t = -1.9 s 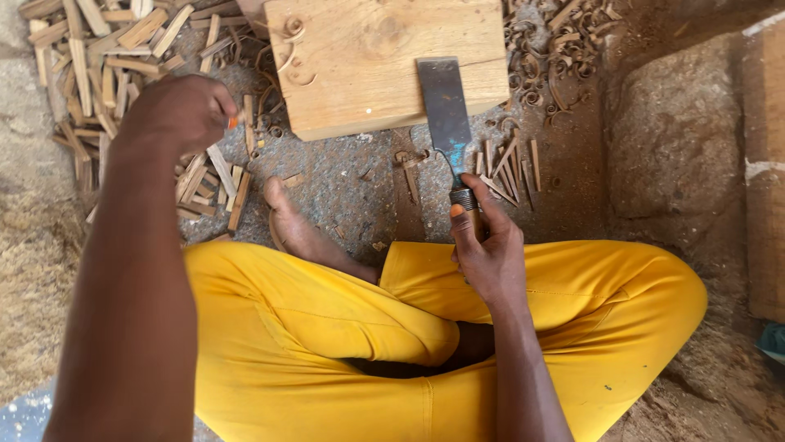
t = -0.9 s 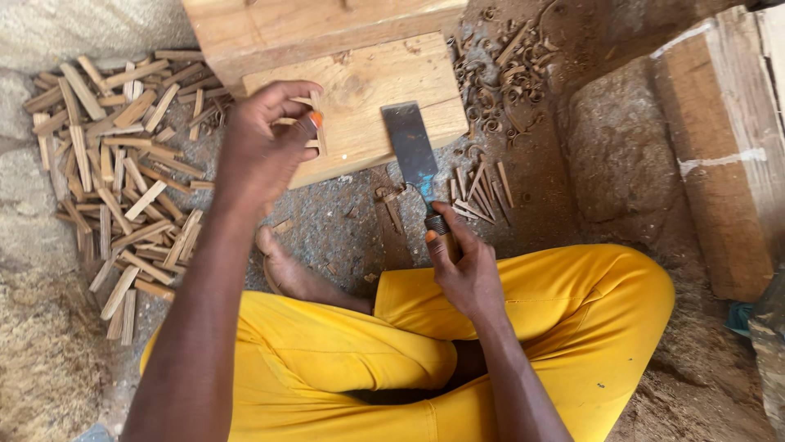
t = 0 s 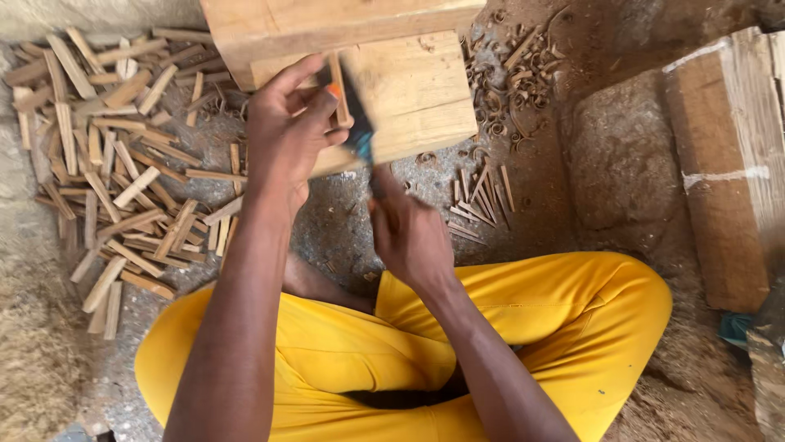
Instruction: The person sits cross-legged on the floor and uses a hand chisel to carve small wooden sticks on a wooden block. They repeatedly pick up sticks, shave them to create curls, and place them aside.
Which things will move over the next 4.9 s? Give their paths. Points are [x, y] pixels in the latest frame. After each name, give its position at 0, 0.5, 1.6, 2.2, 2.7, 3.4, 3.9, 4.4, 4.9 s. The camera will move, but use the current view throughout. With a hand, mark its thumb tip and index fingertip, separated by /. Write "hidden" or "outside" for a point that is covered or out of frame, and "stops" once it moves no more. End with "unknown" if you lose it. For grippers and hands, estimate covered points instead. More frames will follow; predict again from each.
wide flat chisel with wooden handle: [363, 147] [436, 184] [430, 174] [427, 172] [419, 170] [403, 178] [392, 158] [375, 124] [429, 146]
small wooden stick: [339, 90] [346, 116] [366, 87] [358, 93] [355, 68] [361, 72] [352, 70] stops
left hand: [341, 96]/[324, 59] [342, 104]/[341, 83] [346, 114]/[347, 95] [350, 108]/[347, 100] [342, 70]/[342, 70] [351, 67]/[344, 69] [333, 69]/[325, 74] [368, 98]/[320, 83] [346, 69]/[333, 71]
right hand: [378, 203]/[377, 162] [438, 239]/[448, 211] [431, 229]/[439, 201] [426, 229]/[435, 202] [418, 232]/[433, 202] [408, 240]/[420, 210] [401, 215]/[411, 181] [389, 188]/[396, 159] [435, 205]/[443, 176]

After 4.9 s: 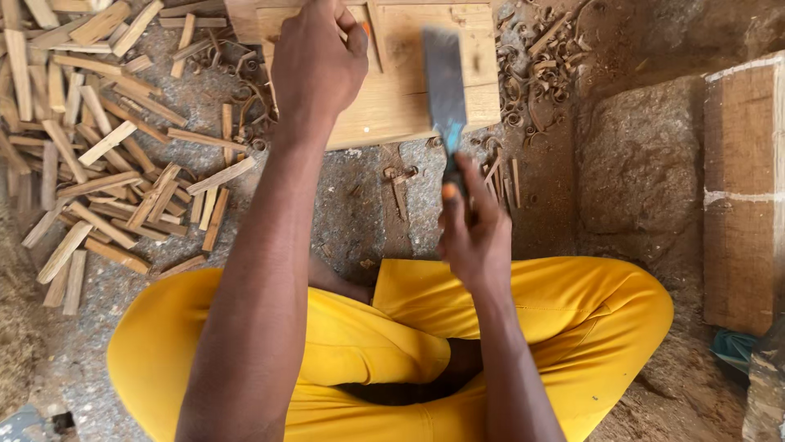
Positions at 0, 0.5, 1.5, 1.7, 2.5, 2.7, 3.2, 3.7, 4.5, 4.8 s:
wide flat chisel with wooden handle: [450, 125] [428, 154] [396, 95] [416, 106] [433, 152] [420, 152] [414, 134] [404, 102] [418, 140] [409, 112]
small wooden stick: [377, 38] [383, 35] [378, 39] [378, 40] [387, 27] [387, 29] [386, 17] stops
left hand: [367, 26]/[353, 27] [377, 27]/[358, 34] [341, 22]/[336, 39] [353, 29]/[344, 35] [397, 34]/[367, 38] [400, 37]/[361, 33] [379, 9]/[357, 26] [382, 61]/[339, 54] [361, 23]/[345, 44] [355, 23]/[341, 39]
right hand: [450, 190]/[460, 159] [432, 213]/[443, 182] [398, 157]/[404, 124] [415, 173]/[420, 138] [434, 214]/[443, 185] [424, 219]/[433, 188] [415, 197]/[420, 166] [402, 160]/[410, 127] [423, 205]/[428, 176] [414, 177]/[420, 146]

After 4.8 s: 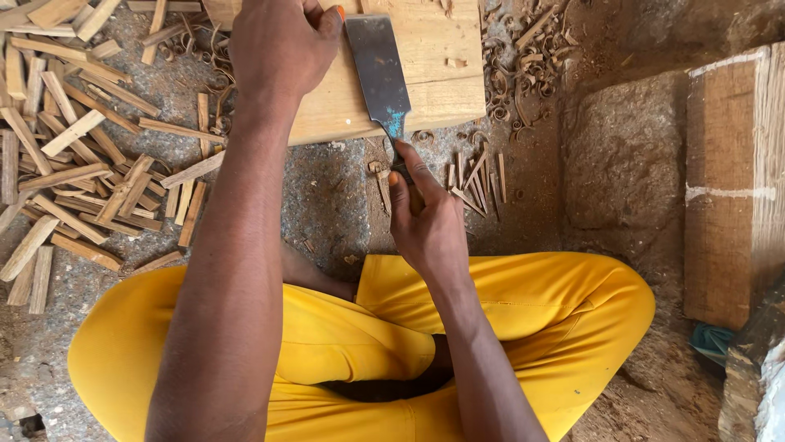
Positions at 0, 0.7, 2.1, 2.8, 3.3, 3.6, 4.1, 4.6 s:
wide flat chisel with wooden handle: [391, 114] [378, 94] [418, 164] [421, 161] [424, 155] [427, 155] [423, 161] [406, 162]
small wooden stick: [363, 5] hidden [373, 43] [368, 27] [340, 36] [353, 46] [362, 45] [362, 53]
left hand: [335, 20]/[320, 37] [330, 19]/[315, 30] [383, 31]/[347, 33] [325, 31]/[327, 15] [361, 39]/[339, 36] [336, 40]/[334, 41] [363, 70]/[351, 44] [355, 51]/[346, 52]
right hand: [397, 181]/[403, 148] [381, 158]/[384, 127] [423, 228]/[432, 198] [425, 219]/[433, 191] [426, 214]/[435, 187] [429, 214]/[438, 187] [417, 225]/[431, 194] [409, 233]/[418, 196]

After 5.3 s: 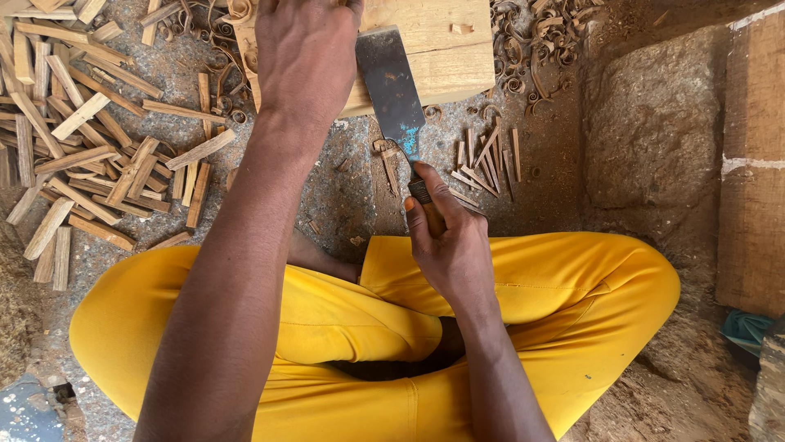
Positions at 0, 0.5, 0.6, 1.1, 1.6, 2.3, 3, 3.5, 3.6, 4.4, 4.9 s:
wide flat chisel with wooden handle: [406, 130] [404, 134] [402, 125] [373, 68] [433, 121] [426, 136] [405, 134] [399, 128] [398, 126] [382, 104] [396, 74]
left hand: [348, 8]/outside [360, 115]/[371, 62] [358, 123]/[370, 61] [330, 62]/[345, 2] [340, 43]/outside [372, 44]/outside [302, 36]/outside [308, 35]/[342, 1] [312, 34]/[341, 4] [333, 71]/[350, 55] [300, 50]/outside
right hand: [410, 204]/[419, 164] [408, 207]/[417, 169] [406, 198]/[410, 160] [373, 136]/[383, 93] [436, 187]/[448, 157] [427, 205]/[441, 175] [414, 206]/[421, 170] [406, 201]/[415, 164] [408, 200]/[415, 166] [390, 179]/[394, 144] [400, 145]/[407, 103]

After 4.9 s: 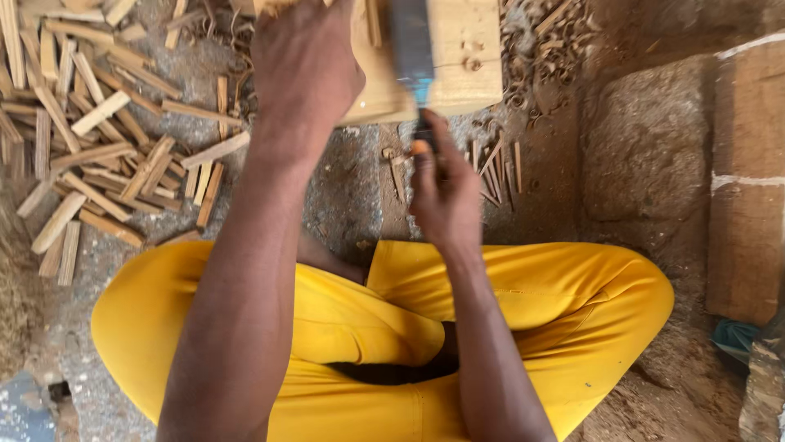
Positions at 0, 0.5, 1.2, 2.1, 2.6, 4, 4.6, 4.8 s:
wide flat chisel with wooden handle: [418, 81] [417, 131] [390, 79] [443, 140] [430, 138] [420, 132] [398, 94] [397, 74]
left hand: [327, 55]/outside [321, 53]/outside [346, 62]/outside [375, 43]/[377, 12] [345, 44]/[380, 5] [370, 90]/[381, 24] [389, 81]/[392, 26] [387, 70]/[392, 13]
right hand: [419, 146]/[426, 108] [422, 197]/[431, 162] [394, 141]/[396, 109] [442, 202]/[454, 172] [434, 201]/[442, 170] [428, 194]/[431, 168] [407, 156]/[413, 130] [395, 132]/[403, 102]

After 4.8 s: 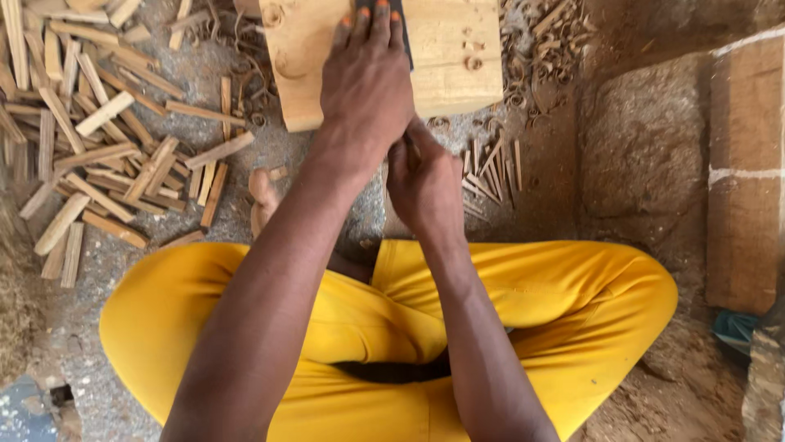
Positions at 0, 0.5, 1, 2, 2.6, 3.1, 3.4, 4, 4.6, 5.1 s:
wide flat chisel with wooden handle: [396, 74] [447, 137] [430, 143] [416, 130] [414, 126] [400, 84] [401, 59] [431, 144] [421, 132] [422, 131]
left hand: [386, 70]/[390, 13] [369, 63]/[369, 9] [372, 47]/[387, 16] [361, 51]/[378, 8] [368, 65]/[390, 12] [388, 56]/[395, 22] [381, 45]/[395, 12] [350, 54]/[384, 22] [360, 59]/[383, 17] [360, 56]/[384, 13]
right hand: [395, 131]/[403, 100] [441, 195]/[455, 164] [433, 205]/[444, 173] [421, 200]/[431, 165] [418, 193]/[423, 159] [402, 145]/[417, 109] [402, 133]/[414, 100] [431, 206]/[443, 174] [423, 197]/[433, 163] [423, 196]/[433, 163]

